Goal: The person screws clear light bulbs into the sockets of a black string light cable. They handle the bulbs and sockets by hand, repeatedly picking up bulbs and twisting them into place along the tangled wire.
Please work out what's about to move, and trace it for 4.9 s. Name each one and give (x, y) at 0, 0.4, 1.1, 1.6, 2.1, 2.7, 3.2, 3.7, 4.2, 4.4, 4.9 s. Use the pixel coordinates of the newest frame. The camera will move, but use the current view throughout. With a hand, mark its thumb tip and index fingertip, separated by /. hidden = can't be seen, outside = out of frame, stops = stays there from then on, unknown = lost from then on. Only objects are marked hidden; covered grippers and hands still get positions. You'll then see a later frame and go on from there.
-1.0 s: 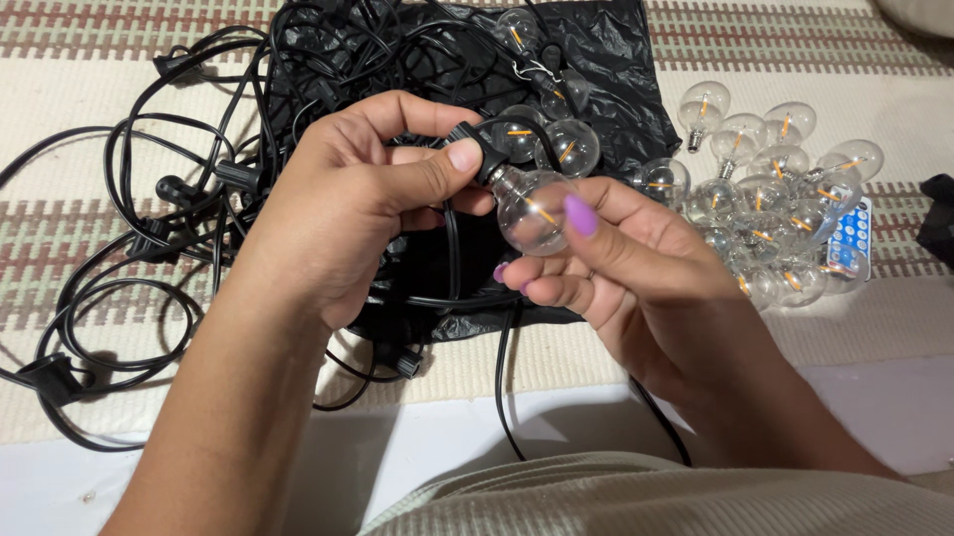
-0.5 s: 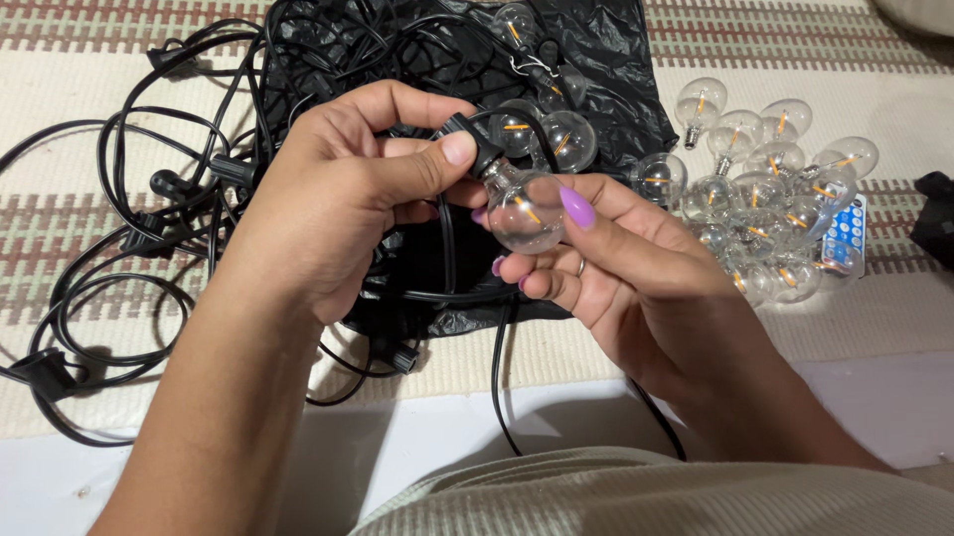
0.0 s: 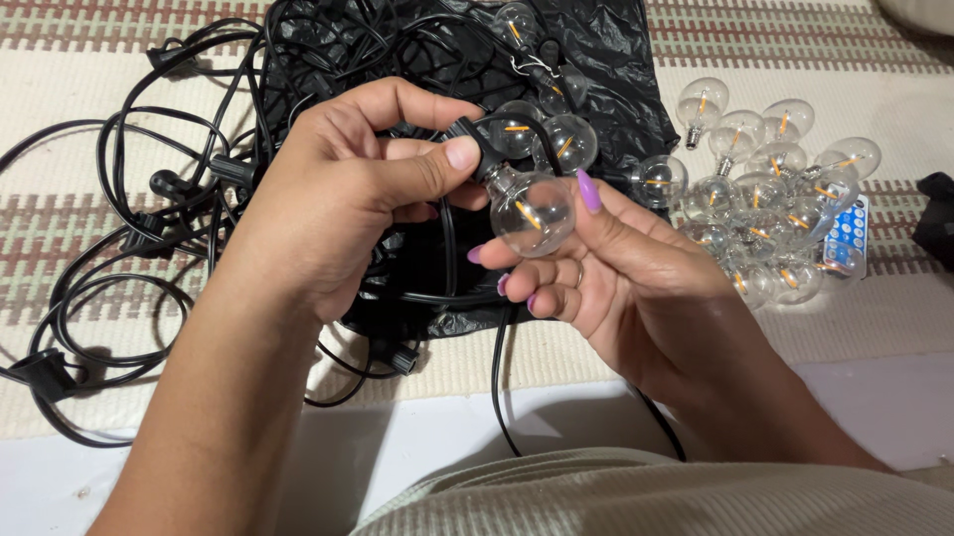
right hand: (595, 187)/(530, 203) (577, 205)/(514, 212) (588, 204)/(517, 220) (593, 190)/(503, 236) (570, 211)/(525, 221) (568, 218)/(527, 208) (611, 176)/(493, 250) (594, 192)/(509, 243) (602, 188)/(508, 234) (508, 265)/(538, 200) (512, 271)/(538, 214)

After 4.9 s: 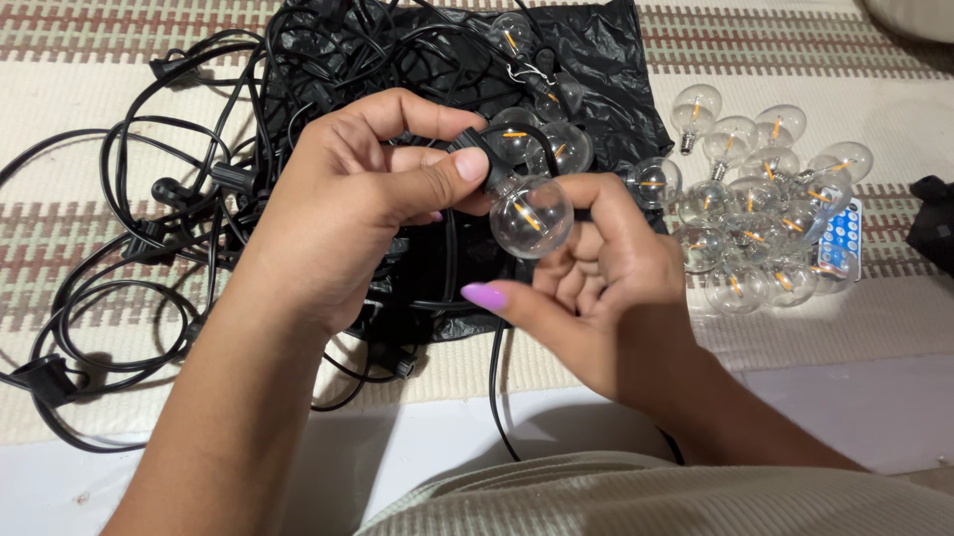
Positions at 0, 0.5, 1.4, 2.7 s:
clear globe light bulb: (531, 216) (539, 202) (536, 206) (559, 184)
black string light socket: (481, 158) (483, 151) (484, 151) (512, 146)
left hand: (476, 161)/(476, 133) (478, 159)/(479, 131) (480, 161)/(478, 120) (505, 169)/(501, 122)
right hand: (511, 274)/(537, 218) (536, 231)/(523, 250) (533, 204)/(522, 216) (570, 173)/(552, 189)

